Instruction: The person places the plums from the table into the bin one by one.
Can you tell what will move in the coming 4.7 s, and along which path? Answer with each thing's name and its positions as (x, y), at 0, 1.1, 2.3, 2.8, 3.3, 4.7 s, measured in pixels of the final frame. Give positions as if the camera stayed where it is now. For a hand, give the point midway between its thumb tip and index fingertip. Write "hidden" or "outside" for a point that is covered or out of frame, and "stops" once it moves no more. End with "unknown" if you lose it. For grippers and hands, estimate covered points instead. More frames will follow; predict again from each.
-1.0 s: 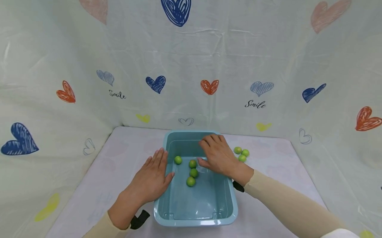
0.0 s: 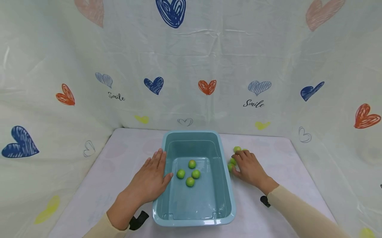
green plum: (230, 167) (231, 168) (237, 152) (222, 142) (195, 154) (187, 169)
right hand: (233, 164) (231, 171) (241, 155) (225, 143) (197, 155) (201, 147)

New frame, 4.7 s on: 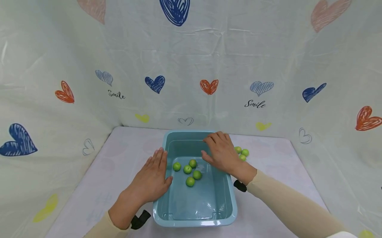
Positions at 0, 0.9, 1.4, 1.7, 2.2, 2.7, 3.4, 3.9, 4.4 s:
green plum: (233, 161) (233, 161) (233, 161) (234, 161) (233, 160) (236, 155) (238, 147) (234, 138) (220, 135)
right hand: (202, 147) (239, 155) (236, 162) (235, 163) (236, 163) (238, 157) (240, 149) (238, 140) (222, 137)

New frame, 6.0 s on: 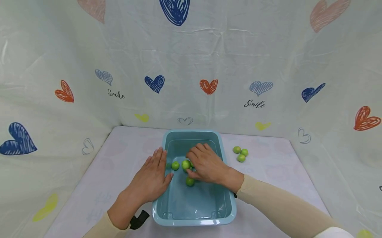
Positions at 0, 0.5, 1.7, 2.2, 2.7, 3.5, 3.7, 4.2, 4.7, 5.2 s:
green plum: (186, 165) (174, 184) stops
green plum: (241, 158) (241, 158) (241, 158) (241, 158) (240, 158) (242, 153) (243, 152) (242, 149) (235, 138) (218, 135)
right hand: (185, 165) (186, 163) (246, 148) (244, 158) (243, 160) (244, 156) (245, 155) (243, 151) (238, 140) (220, 137)

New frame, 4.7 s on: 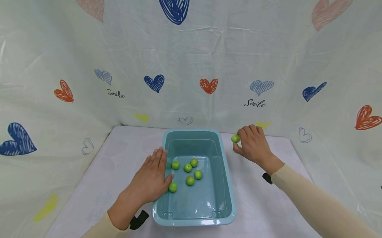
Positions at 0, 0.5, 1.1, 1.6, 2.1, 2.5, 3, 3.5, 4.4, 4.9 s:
green plum: (235, 138) (218, 135) (204, 146) (204, 149) (203, 167) stops
right hand: (238, 140) (220, 136) (206, 148) (205, 150) (205, 150) (205, 149) (216, 138) (239, 138) (246, 153) (246, 154)

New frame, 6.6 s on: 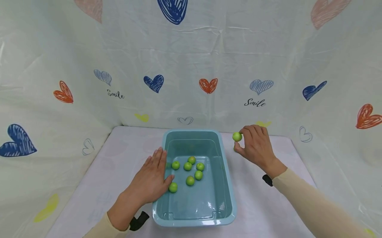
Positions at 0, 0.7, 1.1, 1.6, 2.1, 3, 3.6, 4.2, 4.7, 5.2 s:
green plum: (237, 136) (202, 151) (195, 156) (193, 158) (174, 181) stops
right hand: (240, 138) (205, 152) (197, 158) (195, 160) (195, 160) (231, 132) (240, 146) (239, 149) stops

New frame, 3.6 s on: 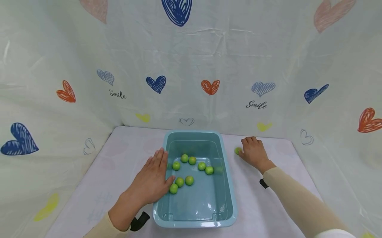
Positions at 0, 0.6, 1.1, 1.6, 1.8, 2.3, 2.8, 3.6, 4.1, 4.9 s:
green plum: (238, 151) (238, 151) (237, 151) (238, 149) (239, 148) (241, 146) (238, 140) (215, 135) (199, 151) (186, 173)
right hand: (241, 148) (240, 151) (240, 152) (241, 151) (241, 151) (243, 150) (240, 143) (217, 138) (200, 153) (198, 155)

